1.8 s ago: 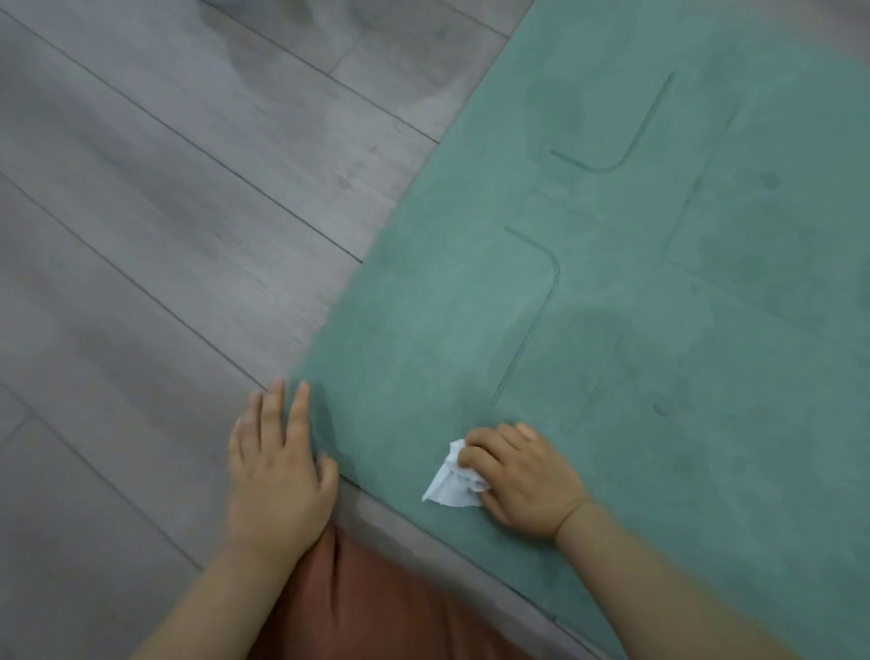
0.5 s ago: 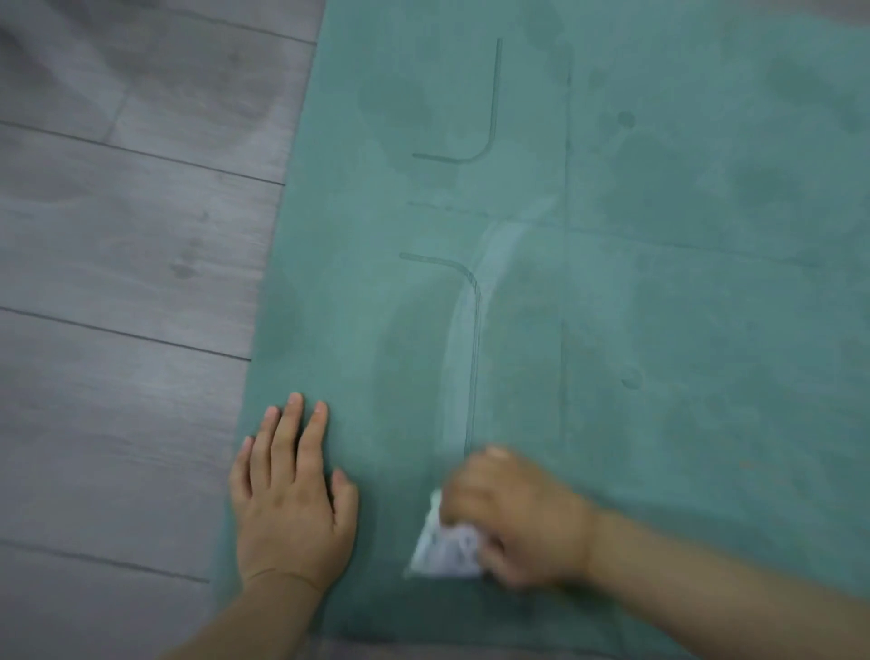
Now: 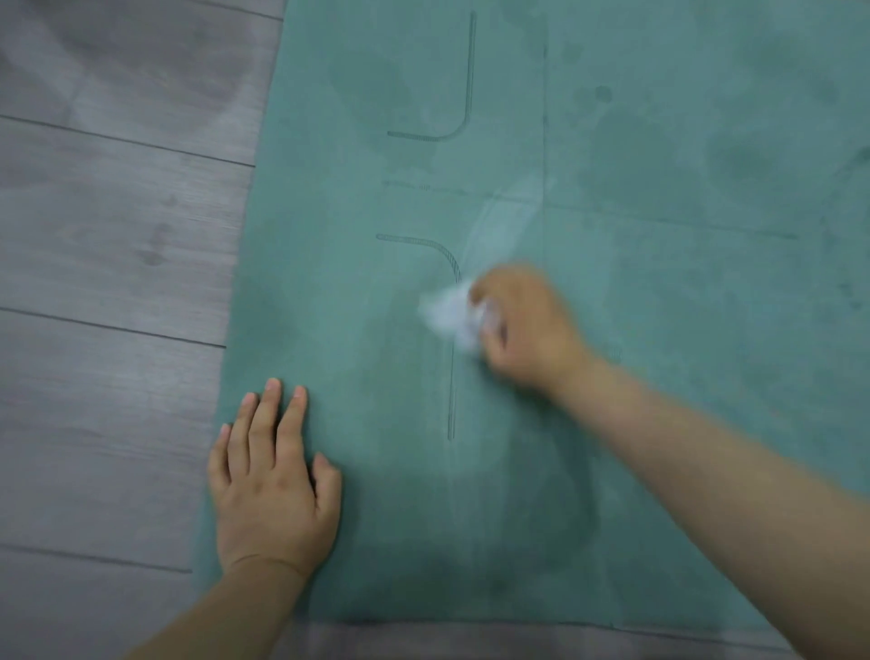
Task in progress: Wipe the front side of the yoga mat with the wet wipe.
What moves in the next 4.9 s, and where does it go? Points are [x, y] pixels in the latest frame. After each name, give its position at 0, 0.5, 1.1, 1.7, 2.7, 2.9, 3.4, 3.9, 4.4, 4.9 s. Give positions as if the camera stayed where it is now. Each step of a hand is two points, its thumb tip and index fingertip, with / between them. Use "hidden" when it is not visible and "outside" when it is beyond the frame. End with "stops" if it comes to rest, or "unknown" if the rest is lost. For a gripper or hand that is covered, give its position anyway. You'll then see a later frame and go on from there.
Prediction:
white wet wipe: [459, 314] [539, 201] [531, 201] [530, 182] [624, 368] [629, 346] [317, 220] [219, 248] [246, 273] [307, 302]
right hand: [488, 313]/[484, 304] [560, 213]/[557, 208] [555, 211]/[556, 207] [553, 182]/[561, 167] [641, 386]/[646, 374] [642, 366]/[644, 358] [351, 233]/[343, 218] [249, 244]/[239, 233] [284, 291]/[277, 281] [329, 329]/[334, 327]

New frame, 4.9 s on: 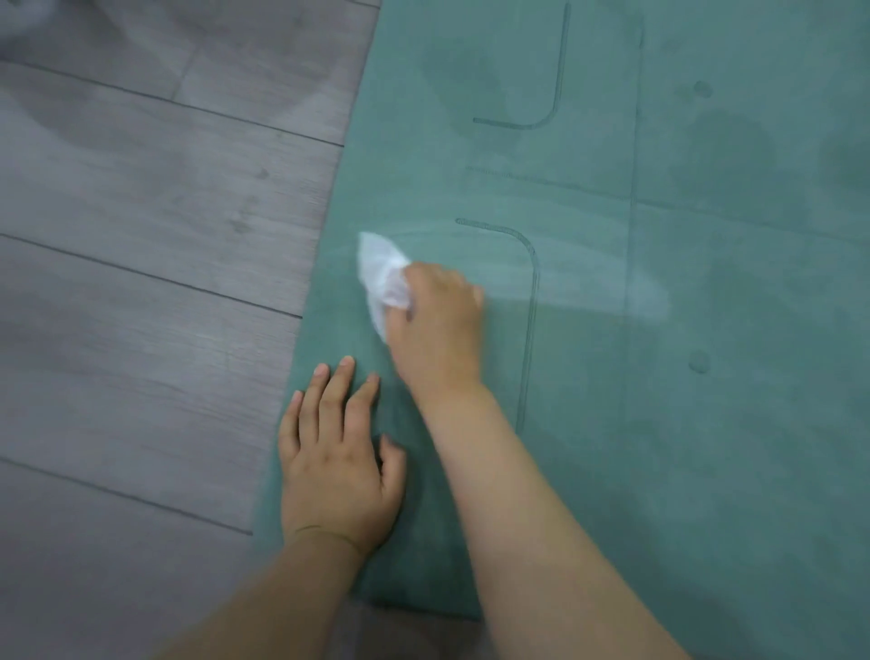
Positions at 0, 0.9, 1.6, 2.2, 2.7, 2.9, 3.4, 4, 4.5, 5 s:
white wet wipe: [385, 278] [635, 338] [240, 470] [244, 486] [234, 520] [547, 456] [421, 576] [325, 591] [783, 475] [752, 444]
left hand: [380, 436]/[361, 380] [372, 446]/[359, 408] [331, 603]/[272, 532] [317, 590]/[262, 527] [304, 585]/[253, 532] [302, 596]/[246, 530] [262, 603]/[232, 527] [263, 601]/[234, 524] [289, 580]/[236, 523] [514, 433]/[478, 369]
right hand: [404, 307]/[409, 306] [640, 371]/[648, 368] [271, 483]/[278, 477] [280, 493]/[286, 484] [271, 539]/[281, 533] [572, 485]/[571, 471] [446, 593]/[435, 580] [352, 606]/[352, 591] [775, 486]/[771, 477] [756, 456]/[752, 446]

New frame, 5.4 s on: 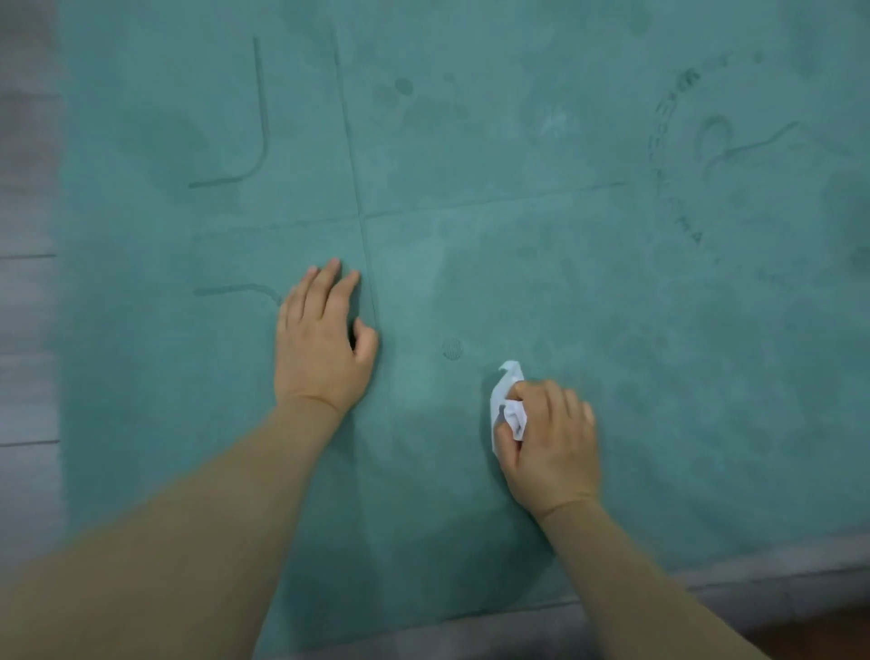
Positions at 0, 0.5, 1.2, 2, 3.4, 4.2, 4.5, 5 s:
white wet wipe: [508, 406] [507, 410] [511, 407] [385, 253] [531, 234] [464, 283] [553, 271] [524, 305]
right hand: [511, 413]/[519, 408] [508, 419]/[518, 402] [502, 423]/[508, 397] [407, 255]/[402, 249] [548, 230]/[537, 224] [477, 298]/[479, 295] [554, 286]/[551, 282] [526, 322]/[524, 316]

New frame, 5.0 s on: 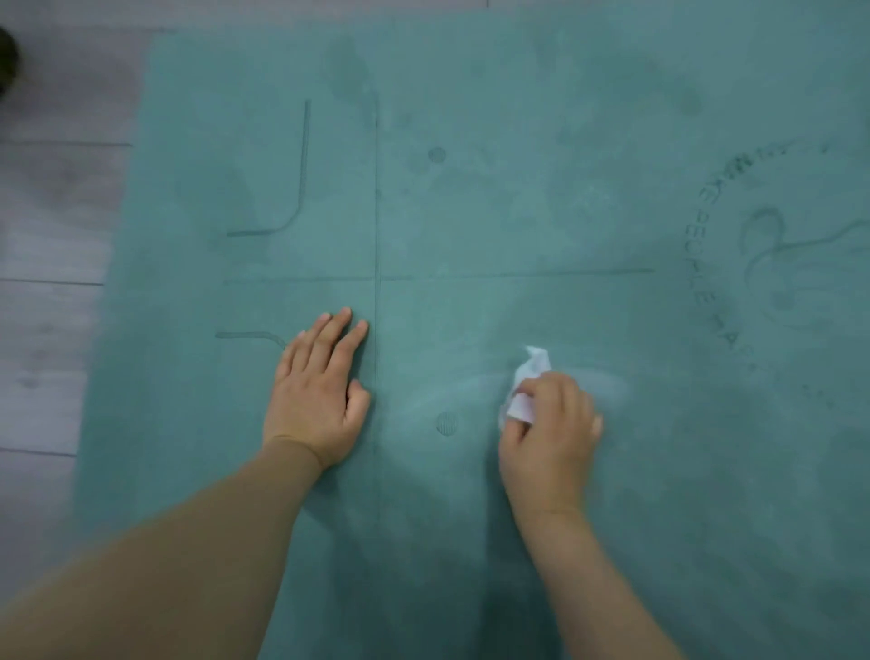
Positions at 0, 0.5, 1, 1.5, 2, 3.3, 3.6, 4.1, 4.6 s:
white wet wipe: [526, 388] [441, 392] [457, 447] [383, 490] [341, 531] [746, 578] [372, 587] [404, 606] [451, 630]
left hand: [355, 379]/[357, 324] [322, 503]/[330, 432] [317, 496]/[328, 426] [309, 495]/[329, 428] [301, 494]/[328, 428] [298, 488]/[322, 426] [299, 487]/[323, 425] [296, 486]/[321, 426] [357, 600]/[335, 528]
right hand: [525, 407]/[525, 398] [457, 412]/[454, 407] [473, 466]/[472, 456] [402, 514]/[405, 495] [365, 557]/[360, 543] [765, 578]/[777, 584] [411, 594]/[407, 581] [424, 612]/[424, 609] [477, 650]/[470, 644]

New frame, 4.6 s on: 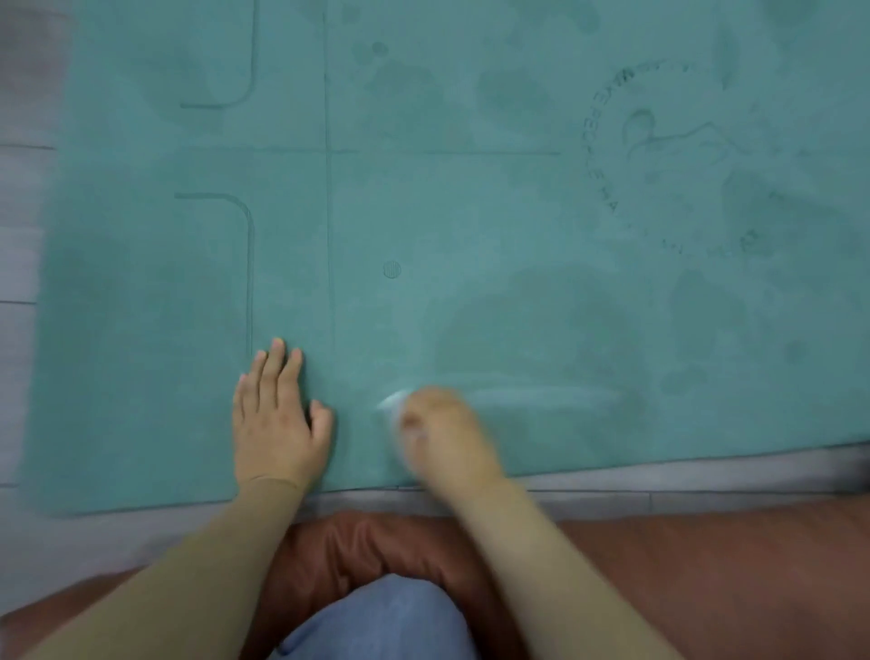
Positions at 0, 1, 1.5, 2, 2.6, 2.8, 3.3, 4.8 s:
white wet wipe: [397, 415] [530, 474] [387, 488] [348, 265] [315, 304] [369, 375] [414, 467] [541, 155]
right hand: [417, 422]/[412, 429] [542, 467]/[537, 470] [402, 483]/[404, 484] [370, 265]/[363, 268] [332, 297]/[328, 305] [369, 355]/[375, 359] [438, 448]/[431, 444] [550, 157]/[546, 161]

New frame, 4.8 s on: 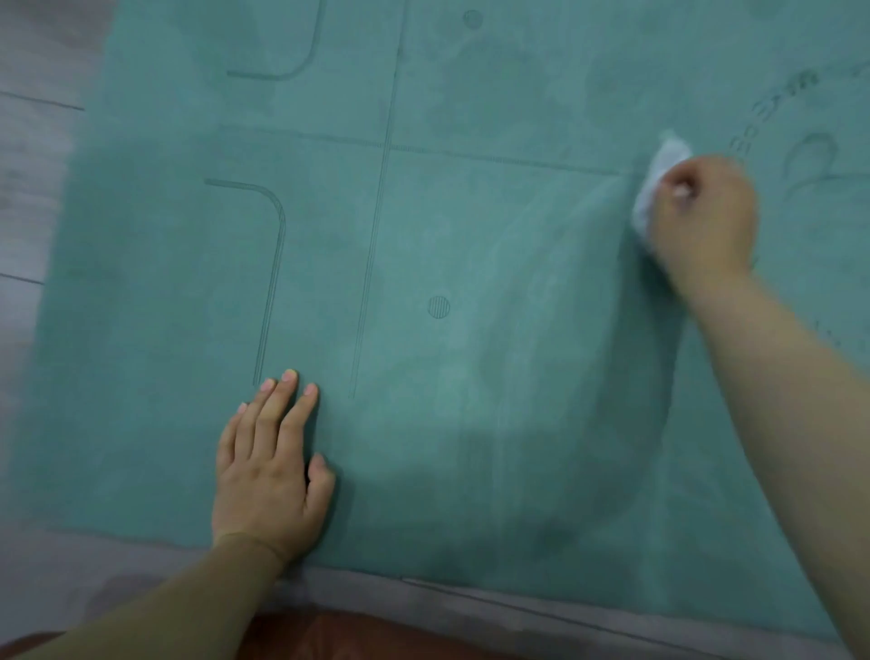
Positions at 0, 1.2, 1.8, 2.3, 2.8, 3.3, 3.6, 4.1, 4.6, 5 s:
white wet wipe: [661, 184] [664, 262] [730, 174] [673, 558] [673, 559] [751, 554] outside outside [857, 226] [731, 259]
left hand: [314, 455]/[302, 388] [315, 455]/[298, 390] [319, 453]/[299, 385] [317, 455]/[298, 390] [654, 405]/[645, 341] [724, 363]/[711, 294] [720, 362]/[707, 293] [717, 368]/[704, 301] [717, 369]/[709, 303] [720, 367]/[707, 313]
right hand: [675, 189]/[666, 192] [688, 275]/[684, 280] [752, 191]/[746, 185] [699, 546]/[685, 543] [681, 570]/[689, 558] [767, 532]/[757, 527] outside outside outside [765, 269]/[748, 249]

